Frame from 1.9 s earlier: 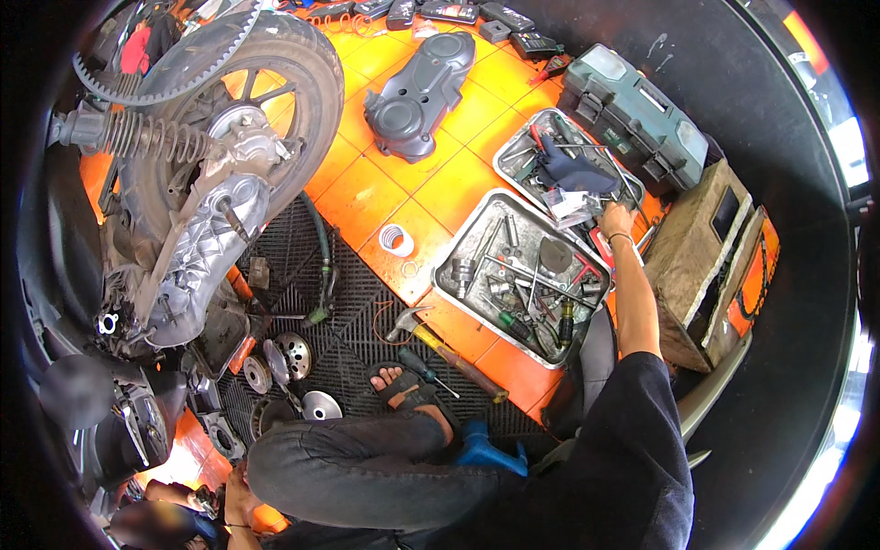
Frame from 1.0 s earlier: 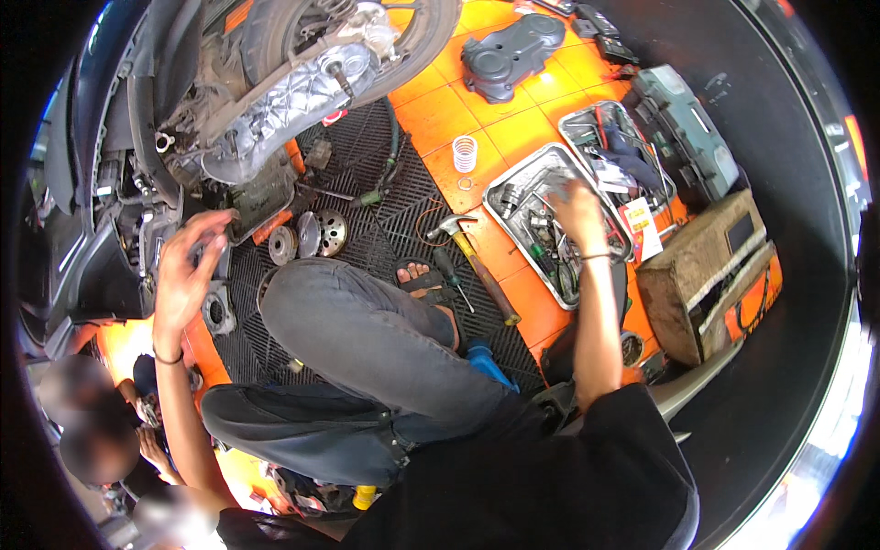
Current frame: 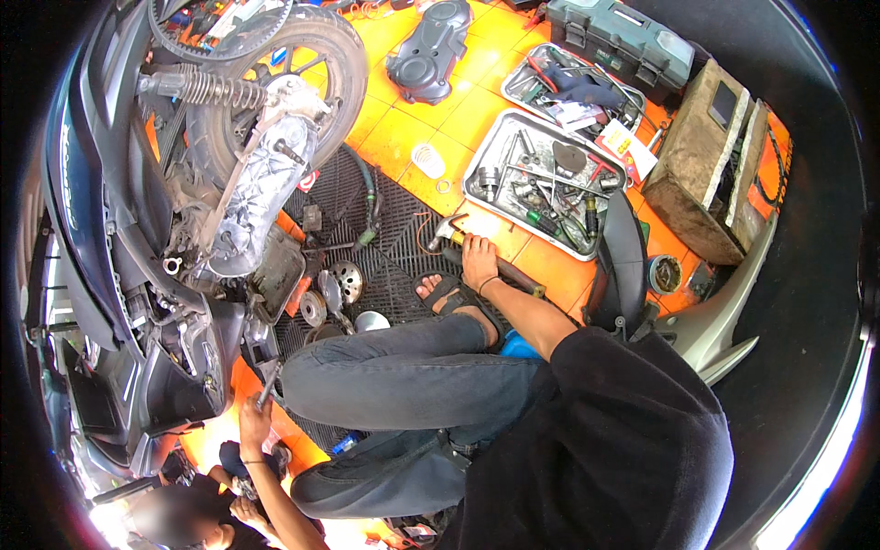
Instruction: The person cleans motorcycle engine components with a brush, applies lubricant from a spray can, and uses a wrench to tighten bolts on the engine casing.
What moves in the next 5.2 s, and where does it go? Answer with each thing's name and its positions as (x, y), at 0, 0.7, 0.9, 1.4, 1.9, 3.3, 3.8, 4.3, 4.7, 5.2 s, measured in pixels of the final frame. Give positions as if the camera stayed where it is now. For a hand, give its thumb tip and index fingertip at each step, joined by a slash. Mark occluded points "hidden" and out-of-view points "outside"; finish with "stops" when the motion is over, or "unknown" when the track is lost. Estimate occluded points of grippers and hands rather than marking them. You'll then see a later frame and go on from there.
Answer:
metal air blow gun: (268, 385) (247, 354) (235, 347) (252, 332) (293, 159) hidden (315, 126) (331, 130) (335, 106) (318, 102)
claw hammer with yellow and brown handle: (484, 257) (505, 186) (554, 135) (582, 89) (571, 92) (571, 92) (571, 92) (571, 92) hidden hidden
screwdriver with dark green handle: (455, 257) (498, 161) (540, 110) (559, 76) hidden hidden (479, 38) hidden hidden hidden
orange coiled air hose: (369, 8) (369, 8) (369, 8) hidden hidden (357, 7) (352, 15) (315, 14) (272, 54) (193, 92)
left hand: (270, 399)/(264, 401) (247, 364)/(237, 360) (235, 359)/(226, 355) (251, 342)/(247, 339) (272, 160)/(269, 150) (284, 131)/(291, 117) (299, 133)/(304, 114) (309, 141)/(308, 137) (318, 124)/(314, 119) (323, 113)/(316, 119)
right hand: (467, 266)/(473, 233) (498, 187)/(508, 178) (543, 136)/(557, 135) (572, 90)/(585, 74) (417, 42)/(420, 29) (397, 28)/(396, 20) (379, 43)/(387, 42) (387, 46)/(384, 53) (419, 76)/(417, 69) (379, 58)/(361, 49)

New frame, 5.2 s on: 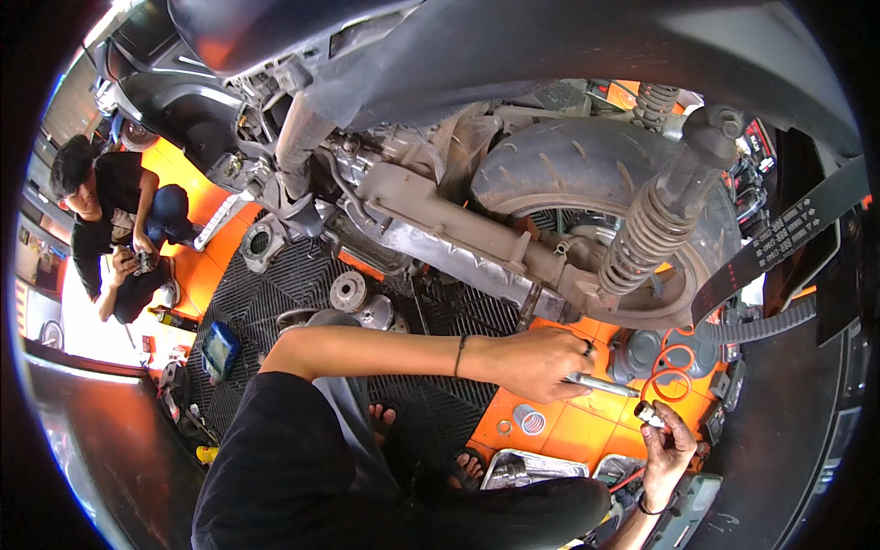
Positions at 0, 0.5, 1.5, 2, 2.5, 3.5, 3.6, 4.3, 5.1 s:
metal air blow gun: (598, 384) (555, 360) (551, 363) (501, 391) (494, 413) (532, 384) (533, 382) (521, 371) (553, 389)
orange coiled air hose: (671, 371) (668, 366) (622, 354) (617, 366) (611, 381) (604, 359) (603, 359) (605, 351) (600, 361)
blue plastic stool: hidden hidden hidden hidden hidden (312, 507) (315, 508) (236, 492) (186, 435)
left hand: (582, 397)/(576, 378) (545, 382)/(533, 362) (497, 373)/(512, 356) (489, 408)/(495, 393) (505, 433)/(507, 417) (335, 492)/(320, 509) (341, 496)/(326, 514) (235, 475)/(239, 497) (181, 408)/(180, 432)
right hand: (641, 431)/(659, 403) (614, 422)/(634, 393) (536, 398)/(545, 384) (507, 428)/(529, 421) (511, 442)/(536, 440) (522, 404)/(519, 400) (523, 402)/(519, 399) (514, 396)/(516, 395) (522, 413)/(521, 406)

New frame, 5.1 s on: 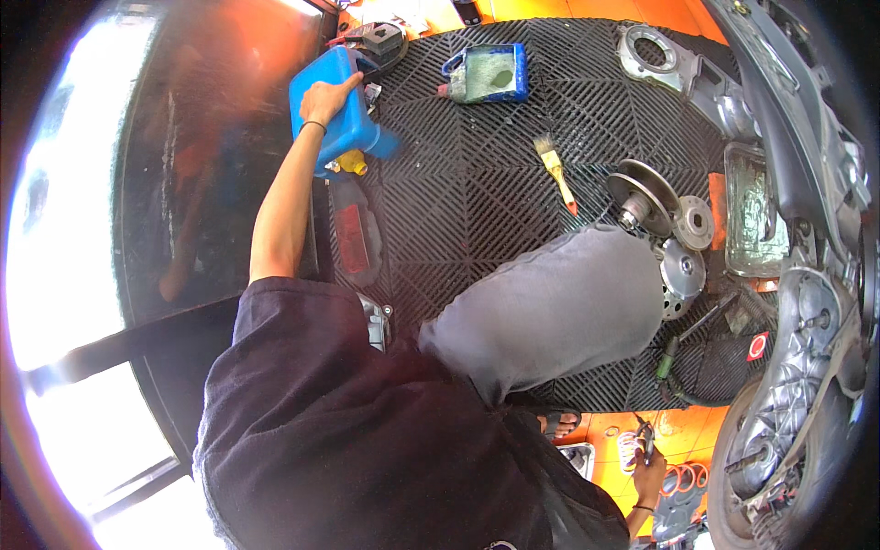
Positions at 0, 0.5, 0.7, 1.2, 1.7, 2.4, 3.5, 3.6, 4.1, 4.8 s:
metal air blow gun: (646, 440) (633, 441) (631, 440) (621, 411) (610, 415) (601, 415) (671, 451) stops
orange coiled air hose: (683, 478) (679, 468) (673, 462) (667, 449) (666, 445) (669, 443) (704, 458) stops
red and black air filter: (353, 236) (353, 236) (353, 226) (358, 233) (365, 241) (351, 242) (775, 484) (717, 487) (580, 523) (553, 534)
dark round metal cup: hidden hidden hidden hidden hidden hidden (523, 519) (523, 519) (523, 519) (542, 510)
left hand: (362, 79)/(327, 99) (344, 169)/(310, 162) (374, 228)/(323, 225) (328, 189)/(328, 201) (376, 210)/(341, 210) (375, 207)/(349, 202) (763, 437)/(761, 486) (709, 479)/(714, 521) (634, 527)/outside (695, 415)/(707, 425)
right hand: (638, 450)/(640, 442) (629, 444)/(629, 442) (627, 437)/(628, 436) (621, 427)/(625, 418) (613, 425)/(624, 414) (598, 423)/(611, 417) (646, 518)/(673, 495) (630, 542)/(658, 515) (530, 542)/(538, 530) (530, 505)/(533, 505)

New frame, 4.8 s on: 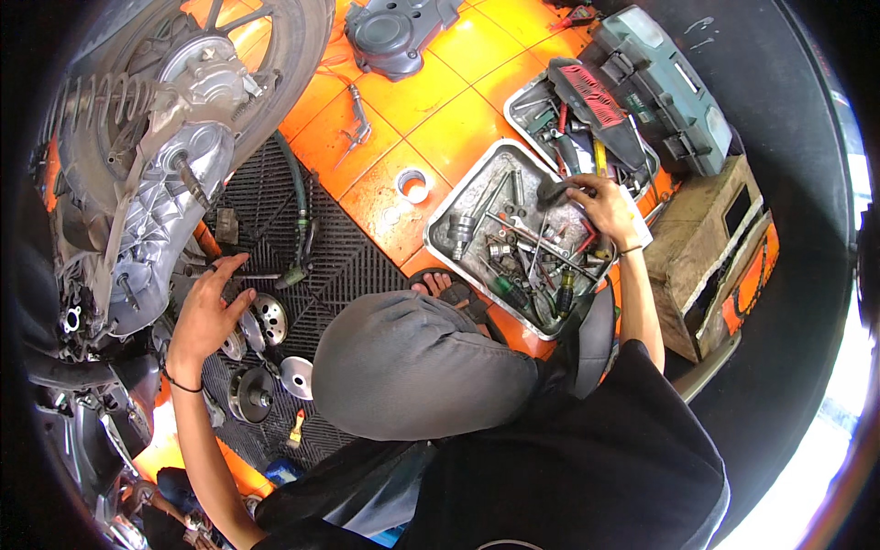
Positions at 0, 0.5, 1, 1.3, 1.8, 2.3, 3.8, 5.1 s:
metal air blow gun: (360, 121) (360, 121) (360, 121) (360, 121) (360, 121) (360, 121) (360, 121) (177, 310)
orange coiled air hose: (334, 58) (334, 58) (334, 58) (334, 58) (334, 58) (334, 58) (334, 58) (204, 235)
dark round metal cup: (553, 192) (538, 209) (538, 209) (538, 209) (538, 209) (538, 209) hidden hidden
left hand: (246, 297)/(240, 257) (232, 307)/(220, 273) (155, 347)/(146, 321) (127, 375)/(116, 349) (122, 368)/(112, 341) (120, 360)/(114, 334) (155, 400)/(145, 373) (204, 316)/(211, 299)
right hand: (567, 198)/(567, 187) (587, 213)/(590, 203) (489, 197)/(480, 177) (417, 280)/(404, 267) (444, 298)/(435, 286) (473, 295)/(472, 281) (418, 151)/(413, 145) (190, 317)/(178, 291)

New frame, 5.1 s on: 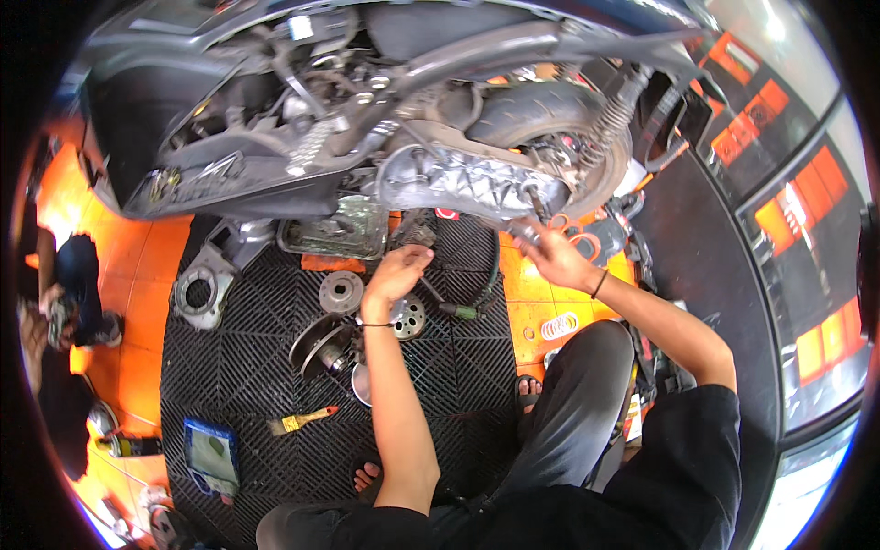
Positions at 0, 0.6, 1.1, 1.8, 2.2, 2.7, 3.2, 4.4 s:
metal air blow gun: (527, 235) (495, 183) (462, 179) (448, 176) (434, 177) (429, 182) (435, 187) (459, 183)
orange coiled air hose: (577, 239) (576, 232) (561, 223) (550, 223) (543, 223) (539, 222) (543, 222) (554, 224)
left hand: (432, 255)/(428, 254) (416, 248)/(412, 247) (400, 253)/(389, 249) (386, 248)/(374, 242) (390, 250)/(378, 244) (401, 248)/(388, 243) (404, 249)/(390, 245) (406, 245)/(394, 239)
right hand: (517, 246)/(511, 229) (495, 193)/(495, 173) (467, 187)/(467, 168) (445, 185)/(444, 164) (430, 184)/(433, 166) (426, 191)/(428, 173) (432, 192)/(435, 174) (457, 190)/(463, 174)

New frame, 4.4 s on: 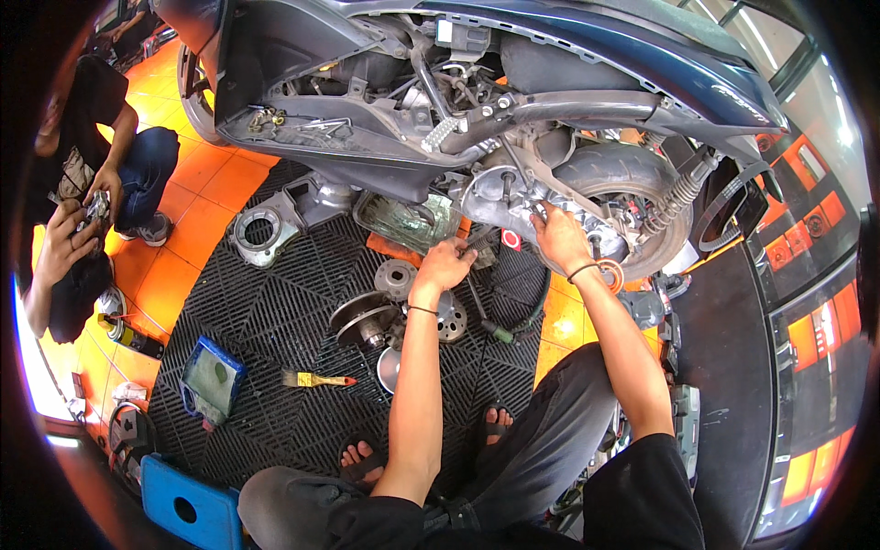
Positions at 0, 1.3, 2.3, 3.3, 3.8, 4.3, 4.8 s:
left hand: (475, 253)/(465, 245) (475, 253)/(464, 246) (476, 252)/(463, 245) (474, 250)/(461, 243) (473, 250)/(460, 242) (471, 250)/(459, 243) (465, 268)/(455, 260)

